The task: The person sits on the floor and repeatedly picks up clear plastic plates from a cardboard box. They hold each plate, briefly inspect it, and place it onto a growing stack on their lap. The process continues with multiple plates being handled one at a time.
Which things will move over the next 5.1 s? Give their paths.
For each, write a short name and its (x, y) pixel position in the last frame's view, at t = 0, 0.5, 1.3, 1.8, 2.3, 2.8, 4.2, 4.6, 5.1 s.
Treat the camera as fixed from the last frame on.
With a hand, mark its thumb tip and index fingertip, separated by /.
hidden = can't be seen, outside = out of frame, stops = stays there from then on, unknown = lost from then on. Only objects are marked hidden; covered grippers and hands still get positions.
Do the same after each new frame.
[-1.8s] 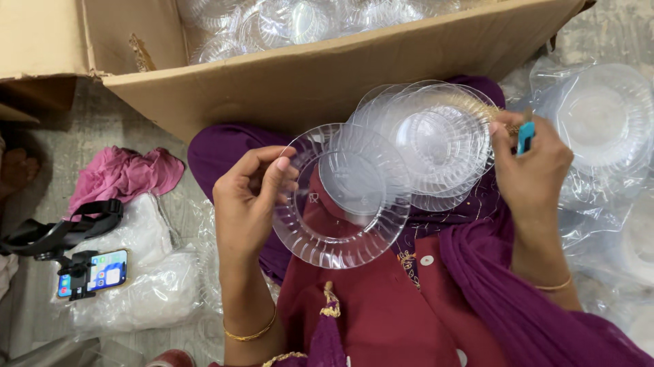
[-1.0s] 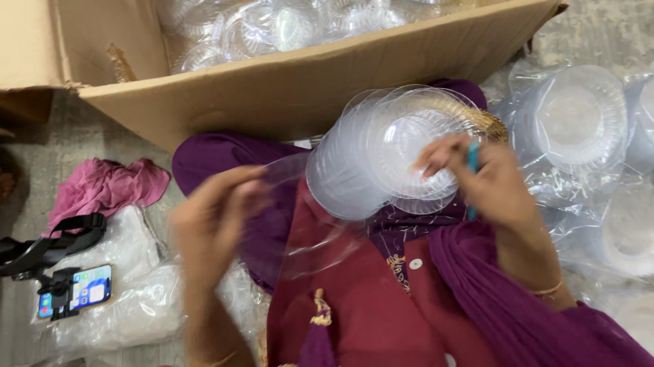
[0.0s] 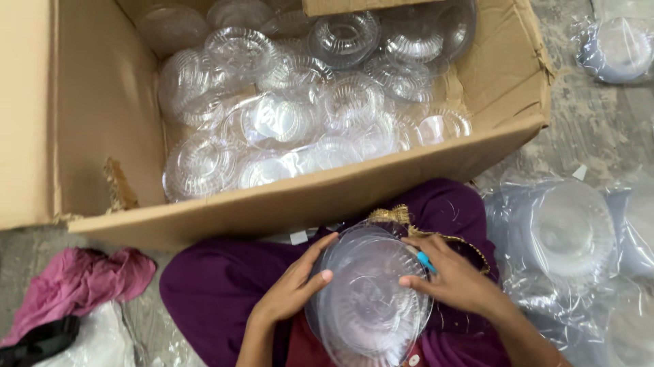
blue utility knife: (425, 262) (471, 179) (457, 50) (336, 50) (341, 110) (306, 86) (305, 102) (343, 75) (421, 113)
large stack of clear plastic plates: (368, 296) (393, 249) stops
clear plastic plate: hidden hidden (416, 62) (208, 107) (161, 111) (196, 111) (235, 114) (264, 121) (234, 126)
left hand: (334, 277)/(334, 238) (332, 144)/(328, 130) (330, 147)/(300, 107) (158, 129)/(139, 126) (126, 134)/(66, 115) (146, 127)/(131, 103) (178, 131)/(149, 107) (210, 121)/(174, 87) (196, 124)/(157, 94)
right hand: (402, 282)/(406, 239) (441, 185)/(448, 176) (440, 58)/(441, 54) (311, 70)/(303, 60) (340, 109)/(333, 108) (273, 81)/(261, 86) (275, 98)/(251, 99) (316, 91)/(318, 62) (402, 86)/(401, 87)

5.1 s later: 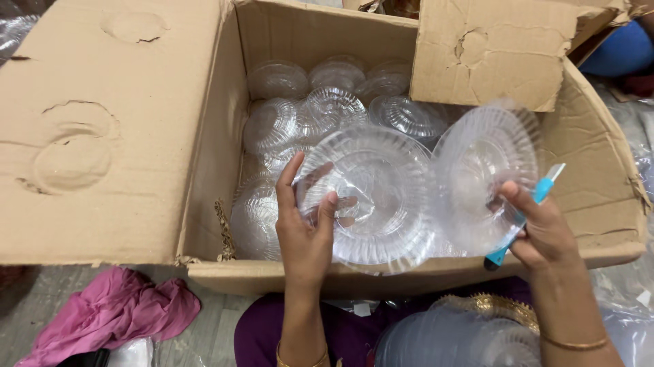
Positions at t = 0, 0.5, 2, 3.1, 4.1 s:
blue utility knife: (525, 214) (490, 309) outside outside outside
clear plastic plate: (368, 199) (439, 297) outside outside outside
clear plastic plate: (485, 181) (424, 279) outside outside hidden
left hand: (332, 190)/(301, 153) (355, 281)/(360, 250) outside outside outside
right hand: (511, 185)/(503, 183) (466, 282)/(452, 263) outside outside outside

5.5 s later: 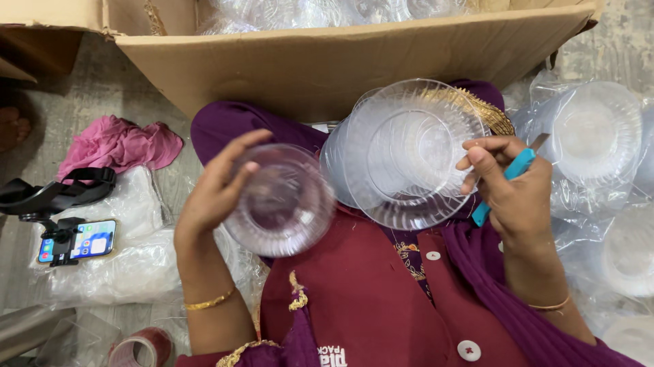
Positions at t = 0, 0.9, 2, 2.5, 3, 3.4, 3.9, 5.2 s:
blue utility knife: (509, 178) (489, 186) (523, 172) (512, 172) (529, 180) (536, 178) (543, 178) (461, 186)
clear plastic plate: (414, 154) (411, 143) (440, 145) (443, 124) (429, 122) (441, 118) (449, 118) (386, 161)
left hand: (257, 167)/(265, 140) (364, 187)/(351, 120) (383, 182)/(360, 117) (378, 176)/(357, 137) (354, 157)/(345, 132) (365, 152)/(359, 126) (369, 148)/(369, 124) (336, 137)/(336, 104)
right hand: (474, 151)/(470, 145) (463, 154)/(461, 149) (492, 137)/(511, 101) (491, 137)/(520, 98) (518, 145)/(511, 123) (510, 147)/(517, 127) (517, 147)/(525, 128) (430, 163)/(418, 160)

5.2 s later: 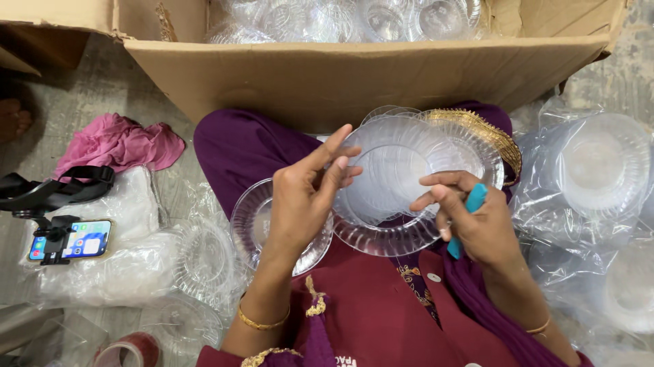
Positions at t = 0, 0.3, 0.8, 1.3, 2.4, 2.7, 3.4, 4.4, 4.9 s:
blue utility knife: (468, 214) (497, 206) (516, 209) (533, 212) (527, 179) (454, 197) (480, 196) (548, 199) (525, 189)
clear plastic plate: (393, 186) (434, 151) (436, 158) (441, 164) (460, 167) (460, 165) hidden hidden hidden
clear plastic plate: hidden hidden hidden hidden (263, 192) (316, 191) (420, 144) (467, 157) (461, 166)
clear plastic plate: hidden hidden hidden hidden hidden hidden hidden (259, 207) (244, 191)
left hand: (344, 158)/(346, 124) (362, 180)/(357, 134) (364, 179)/(361, 136) (368, 183)/(368, 139) (219, 165)/(223, 150) (261, 160)/(270, 143) (356, 188)/(344, 138) (232, 180)/(220, 163) (199, 165)/(209, 156)
right hand: (438, 189)/(425, 183) (474, 168)/(461, 162) (505, 174)/(476, 174) (515, 180)/(491, 175) (496, 171)/(503, 164) (418, 190)/(417, 161) (481, 153)/(459, 148) (524, 170)/(532, 158) (495, 174)/(499, 162)

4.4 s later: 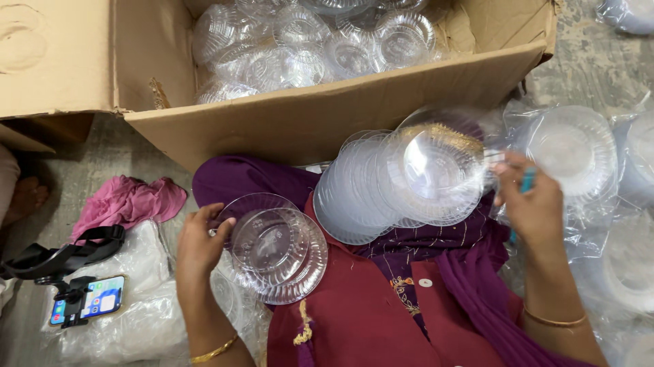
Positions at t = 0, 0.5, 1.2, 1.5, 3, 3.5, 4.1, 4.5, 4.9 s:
blue utility knife: (524, 190) (501, 184) (447, 209) (484, 198) (481, 211) (550, 195) (484, 209) (496, 211) (509, 212)
clear plastic plate: (261, 240) (242, 226) (362, 219) (406, 166) (384, 170) (484, 128) (437, 173) hidden hidden
clear plastic plate: hidden hidden hidden hidden hidden (280, 253) (326, 204) (436, 163) (468, 147)
left hand: (232, 218)/(219, 203) (198, 208)/(206, 198) (310, 200)/(313, 169) (345, 206)/(326, 160) (317, 200)/(311, 187) (254, 230)/(243, 216) (278, 189)/(282, 173) (368, 196)/(362, 154) (378, 198)/(369, 161)
right hand: (496, 166)/(502, 154) (470, 174)/(473, 163) (412, 197)/(399, 187) (465, 163)/(452, 154) (457, 184)/(441, 181) (528, 160)/(521, 156) (456, 191)/(444, 178) (474, 179)/(464, 179) (494, 176)/(476, 173)

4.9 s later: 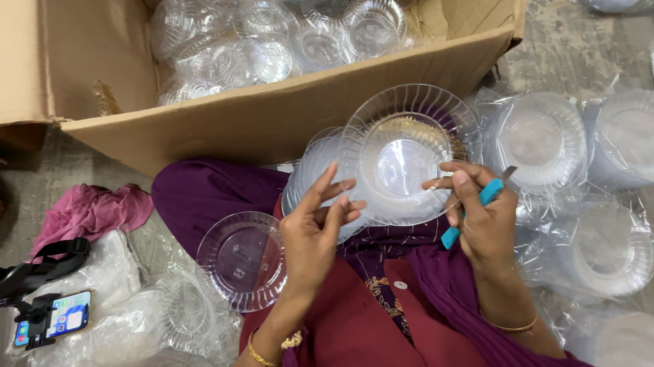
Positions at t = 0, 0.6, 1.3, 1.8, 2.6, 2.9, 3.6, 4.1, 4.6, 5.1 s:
blue utility knife: (477, 207) (487, 182) (407, 189) (423, 191) (475, 228) (480, 236) (486, 228) (464, 245) (472, 280) (461, 267)
clear plastic plate: (246, 261) (246, 261) (246, 261) (264, 263) (375, 326) (383, 321) (392, 323) (367, 329) (353, 332) (347, 335)
clear plastic plate: (411, 155) (402, 170) (376, 180) stops
left hand: (343, 200)/(332, 162) (234, 211)/(218, 185) (228, 218)/(222, 216) (262, 214)/(259, 207) (409, 230)/(403, 257) (407, 225)/(409, 248) (411, 219)/(414, 248) (391, 234)/(396, 255) (357, 241)/(370, 254) (343, 240)/(352, 252)
right hand: (462, 171)/(445, 168) (463, 168)/(473, 152) (402, 190)/(391, 169) (419, 193)/(404, 180) (527, 342)/(479, 242) (540, 344)/(451, 235) (529, 322)/(452, 223) (521, 345)/(435, 233) (479, 324)/(450, 271) (472, 352)/(449, 268)

